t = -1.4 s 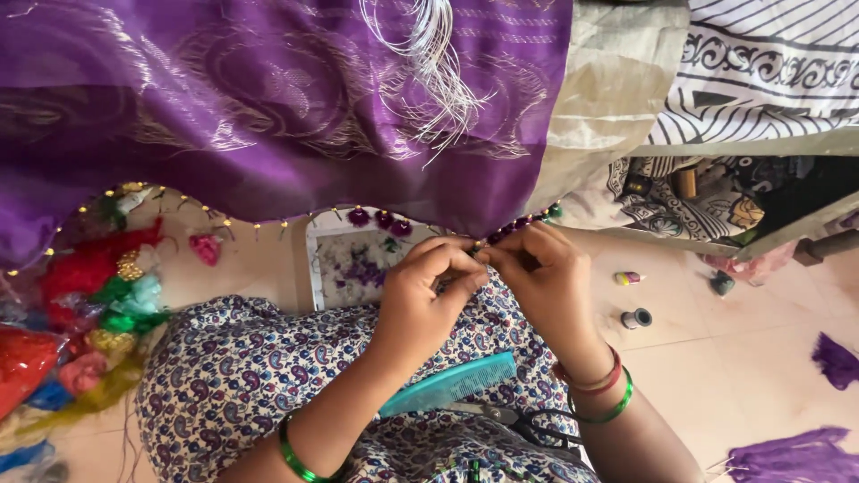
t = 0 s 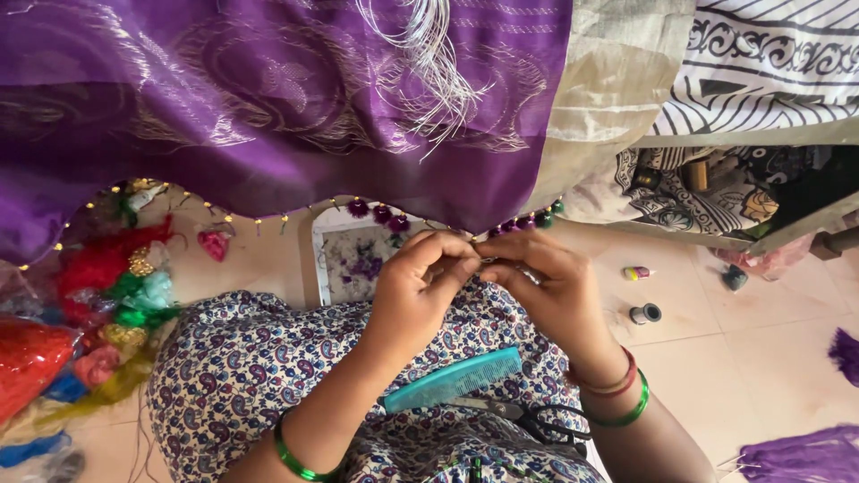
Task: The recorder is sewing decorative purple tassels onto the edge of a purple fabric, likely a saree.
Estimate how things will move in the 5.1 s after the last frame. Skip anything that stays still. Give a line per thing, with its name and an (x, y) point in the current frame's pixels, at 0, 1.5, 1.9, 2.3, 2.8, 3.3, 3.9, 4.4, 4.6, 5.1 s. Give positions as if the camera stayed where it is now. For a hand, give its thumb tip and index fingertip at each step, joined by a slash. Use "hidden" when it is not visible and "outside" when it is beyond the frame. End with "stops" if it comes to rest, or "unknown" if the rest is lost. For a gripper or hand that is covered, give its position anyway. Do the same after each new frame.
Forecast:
purple saree: (315, 114) (310, 118) (317, 107) (324, 103) (326, 104) (327, 110) (332, 108) (313, 106) (304, 106) (302, 110)
black-handled scissors: (523, 416) (523, 416) (523, 416) (523, 416) (523, 416) (523, 416) (523, 416) (523, 416) (523, 416) (512, 432)
green tassel thread bundle: hidden (468, 263) (467, 257) (465, 252) (463, 244) (454, 269) (470, 287) (470, 280) (473, 259) (462, 247)
left hand: (474, 263)/(470, 256) (462, 238)/(458, 242) (487, 270)/(487, 262) (484, 266)/(482, 259) (466, 261)/(460, 255) (489, 266)/(481, 260) (487, 273)/(482, 268) (457, 255)/(451, 260) (468, 276)/(463, 274) (458, 258)/(452, 258)
right hand: (491, 265)/(488, 248) (521, 267)/(489, 256) (499, 279)/(500, 268) (508, 258)/(504, 241) (489, 266)/(477, 243) (504, 260)/(503, 248) (518, 272)/(515, 268) (514, 271)/(514, 265) (482, 293)/(481, 293) (532, 445)/(520, 424)

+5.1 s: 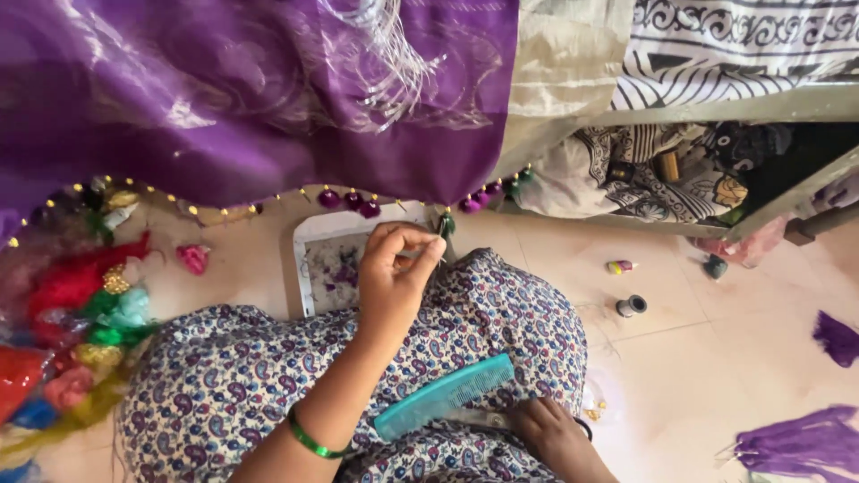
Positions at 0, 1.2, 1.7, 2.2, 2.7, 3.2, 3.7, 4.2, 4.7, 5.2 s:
purple saree: (275, 97) (246, 128) (250, 121) (251, 124) (244, 125) (264, 111) (264, 111) (264, 111) (290, 97) (264, 95)
black-handled scissors: (507, 421) (536, 304) (578, 292) (551, 257) (519, 232) (552, 306) (485, 416) stops
green tassel thread bundle: (444, 231) hidden (428, 195) (432, 240) (431, 235) (398, 230) (414, 256) (479, 241) (492, 275) (505, 311)
left hand: (440, 242)/(435, 242) (426, 226)/(419, 233) (439, 180)/(440, 165) (441, 213)/(449, 211) (434, 215)/(445, 217) (398, 217)/(408, 214) (400, 230)/(416, 229) (433, 211)/(424, 184) (452, 198)/(456, 191) (407, 190)/(420, 191)
right hand: (528, 433)/(516, 413) (566, 357)/(572, 356) (586, 345)/(606, 328) (563, 317)/(599, 282) (538, 293)/(572, 252) (566, 347)/(573, 317) (459, 317)/(431, 304) (479, 255)/(480, 234) (509, 286)/(512, 274) (500, 298)/(502, 287)

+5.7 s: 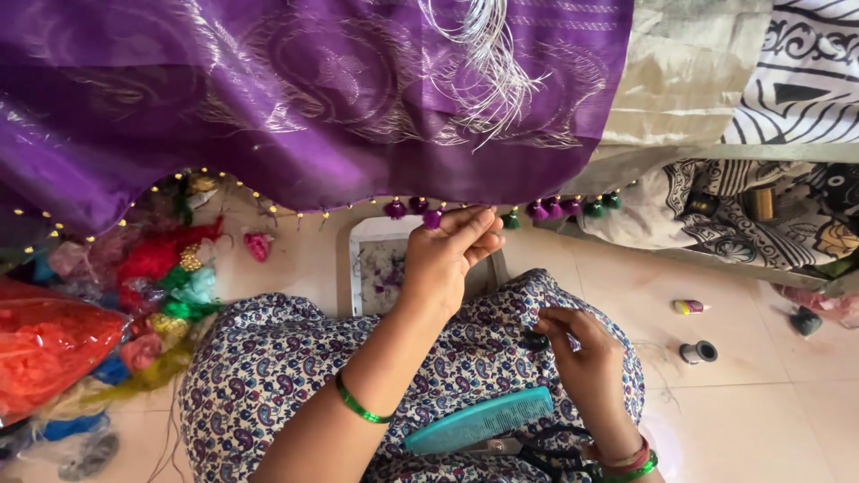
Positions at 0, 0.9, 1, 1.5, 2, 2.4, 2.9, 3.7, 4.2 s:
purple saree: (349, 101) (339, 123) (340, 125) (341, 130) (341, 132) (341, 134) (343, 130) (341, 127) (350, 115)
green tassel thread bundle: (536, 339) (516, 295) (512, 282) (516, 269) (515, 263) (516, 260) (540, 248) (488, 298) (491, 297)
left hand: (484, 216)/(490, 215) (483, 253)/(479, 249) (488, 260)/(485, 254) (494, 276)/(492, 270) (494, 275)/(492, 273) (495, 275)/(495, 273) (499, 280)/(497, 276) (508, 255)/(508, 271) (515, 263)/(534, 271)
right hand: (544, 323)/(546, 312) (533, 271)/(521, 254) (542, 269)/(527, 254) (544, 266)/(532, 256) (546, 265)/(532, 255) (544, 262)/(533, 252) (509, 279)/(511, 253) (553, 262)/(558, 254) (570, 259)/(575, 253)

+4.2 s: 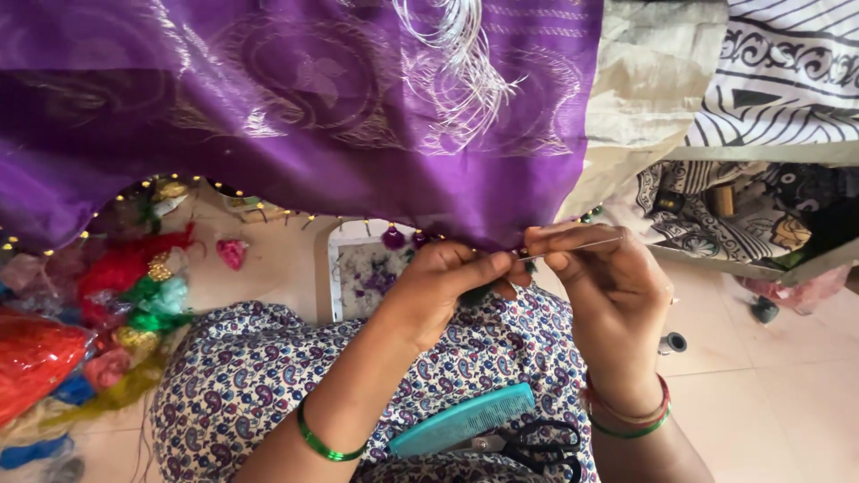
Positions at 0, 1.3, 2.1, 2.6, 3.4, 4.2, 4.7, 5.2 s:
green tassel thread bundle: (478, 291) (543, 242) (524, 274) (488, 274) (496, 272) (501, 281) (488, 270) (504, 259)
left hand: (501, 257)/(519, 265) (516, 256)/(528, 279) (501, 285)/(511, 275) (484, 272)/(503, 271) (495, 249)/(507, 254) (487, 266)/(490, 253) (484, 266)/(500, 260) (483, 255)/(489, 251)
right hand: (555, 251)/(559, 245) (654, 207)/(659, 205) (635, 274)/(632, 264) (509, 333)/(500, 328) (516, 286)/(489, 291) (512, 335)/(499, 334) (496, 293)/(499, 279) (502, 269)/(489, 272)

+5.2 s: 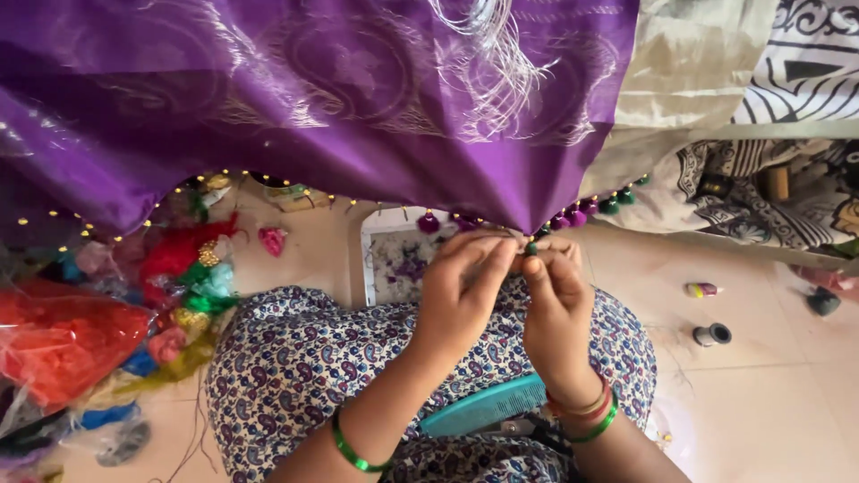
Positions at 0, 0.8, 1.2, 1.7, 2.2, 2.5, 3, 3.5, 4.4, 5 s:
green tassel thread bundle: (530, 250) (521, 238) hidden hidden hidden (510, 257) (512, 261) (519, 275) (508, 281) hidden
strand of silver thread: hidden hidden hidden (477, 121) (500, 184) (532, 205) hidden hidden (517, 316) (515, 267)
left hand: (508, 246)/(515, 242) (510, 250)/(505, 237) (529, 251)/(538, 246) (511, 256)/(519, 252) (520, 252)/(527, 249) (499, 243)/(508, 242) (502, 244)/(512, 242) (521, 253)/(531, 252) (514, 250)/(525, 252) (500, 251)/(504, 253)
right hand: (528, 260)/(514, 263) (528, 250)/(512, 255) (542, 264)/(537, 260) (490, 165)/(473, 143) (529, 308)/(523, 302) (670, 307)/(667, 302) outside (583, 305)/(577, 280) (529, 314)/(532, 289) (532, 311)/(527, 299)

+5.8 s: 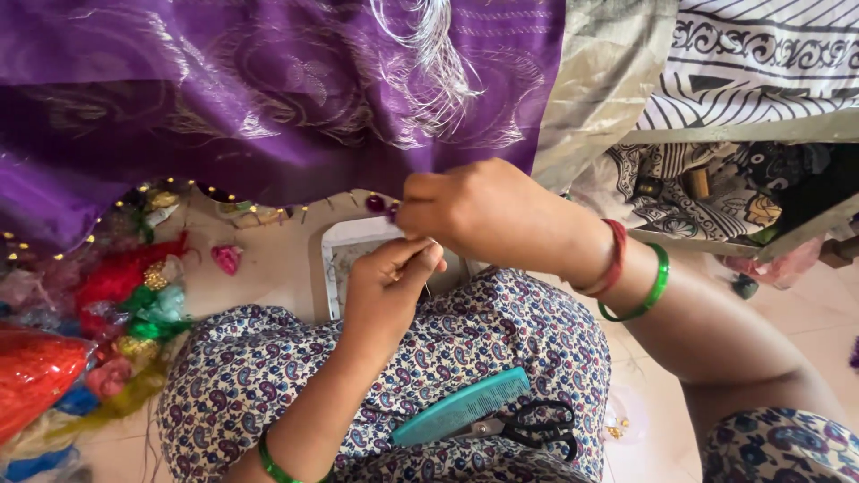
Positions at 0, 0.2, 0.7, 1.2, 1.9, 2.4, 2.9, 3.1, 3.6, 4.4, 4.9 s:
purple saree: (315, 102) (309, 111) (291, 124) (301, 119) (278, 118) (291, 121) (304, 117) (298, 120) (307, 114) (318, 102) (318, 101)
green tassel thread bundle: hidden (432, 240) (430, 257) (435, 256) (420, 255) (421, 263) (448, 252) (459, 248) (460, 248) hidden hidden
strand of silver thread: (432, 246) (426, 231) (453, 269) (455, 272) (445, 250) (440, 267) (468, 251) hidden hidden hidden hidden
left hand: (436, 253)/(442, 248) (427, 247)/(427, 236) (445, 261)/(445, 251) (441, 261)/(440, 248) (434, 257)/(439, 250) (436, 264)/(430, 254) (455, 257)/(454, 249) (460, 257)/(460, 249) (460, 252)/(446, 252) (472, 260)/(467, 255) (467, 267)/(467, 257)
right hand: (435, 242)/(414, 228) (416, 217)/(413, 208) (455, 252)/(449, 224) (486, 269)/(465, 265) (451, 257)/(442, 238) (450, 248)/(425, 243) (474, 231)/(472, 222) (476, 247)/(469, 244) (476, 247)/(469, 243) (484, 252)/(486, 242) (499, 258)/(485, 239)

